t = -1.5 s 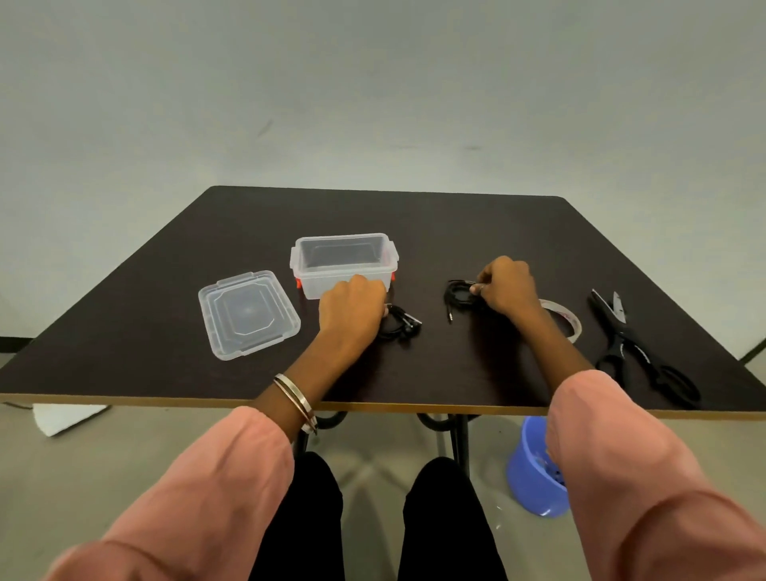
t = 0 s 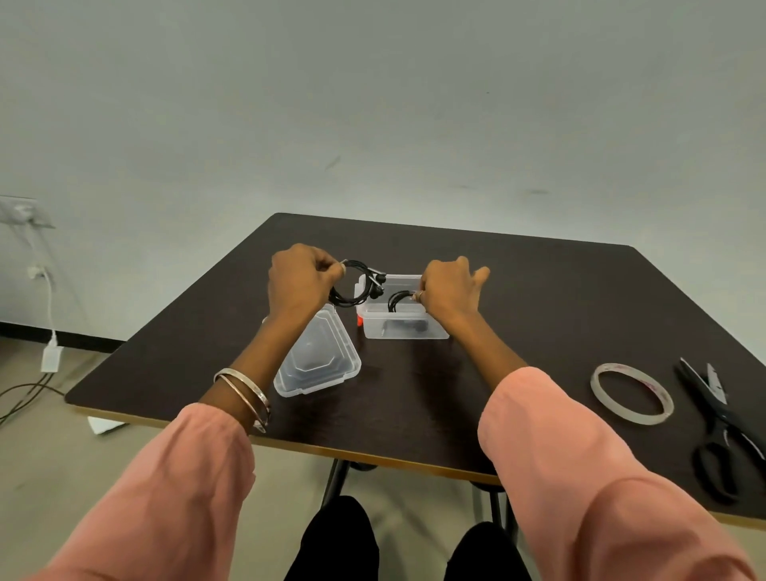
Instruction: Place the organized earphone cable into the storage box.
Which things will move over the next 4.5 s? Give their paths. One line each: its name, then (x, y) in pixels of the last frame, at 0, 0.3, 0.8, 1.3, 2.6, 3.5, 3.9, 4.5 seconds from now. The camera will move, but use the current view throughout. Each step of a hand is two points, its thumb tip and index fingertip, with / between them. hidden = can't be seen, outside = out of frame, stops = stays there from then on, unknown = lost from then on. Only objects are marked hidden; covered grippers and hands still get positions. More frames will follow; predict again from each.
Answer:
coiled black earphone cable: (356, 283) (374, 282) (406, 300) (404, 307) (404, 307) hidden hidden hidden
clear plastic lid: (314, 351) (314, 351) (314, 351) (314, 351) (372, 261) (407, 289) stops
left hand: (340, 261)/(339, 264) (359, 258)/(357, 264) (398, 288)/(379, 280) (382, 271)/(380, 268) (322, 206)/(338, 250) (358, 288)/(351, 296) stops
right hand: (416, 287)/(427, 288) (425, 283)/(434, 282) (472, 282)/(474, 291) (466, 278)/(463, 286) (424, 273)/(423, 255) (455, 285)/(459, 281) (453, 286)/(455, 285) (452, 288)/(463, 304)

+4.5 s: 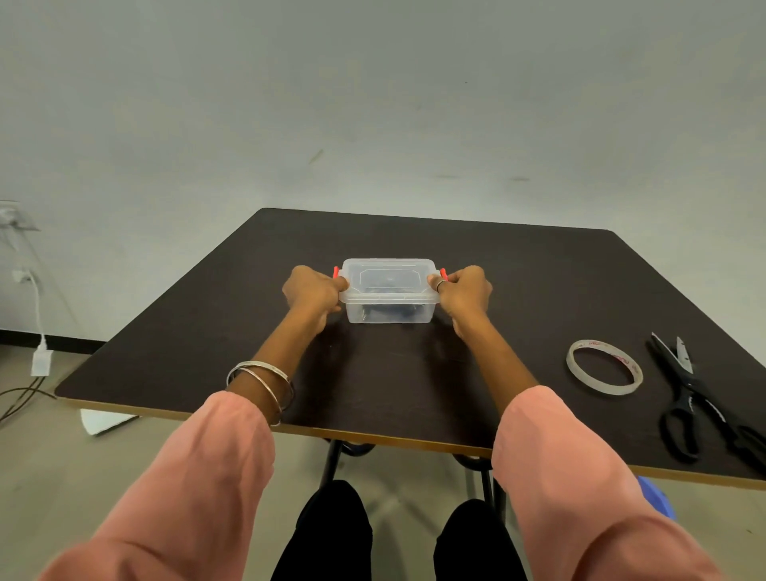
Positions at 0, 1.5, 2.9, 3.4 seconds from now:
clear plastic box with red latches: (390, 303) (633, 292) (647, 297) (647, 297)
clear plastic lid: (389, 278) (637, 269) (652, 274) (652, 274)
black-handled scissors: (692, 388) (692, 388) (729, 383) (740, 386)
roll of tape: (603, 367) (603, 367) (626, 354) (647, 358)
left hand: (345, 278)/(337, 287) (565, 227)/(581, 261) (650, 380)/(607, 306) (675, 385)/(623, 311)
right hand: (433, 274)/(444, 290) (685, 282)/(697, 279) (680, 358)/(706, 362) (696, 363)/(712, 358)

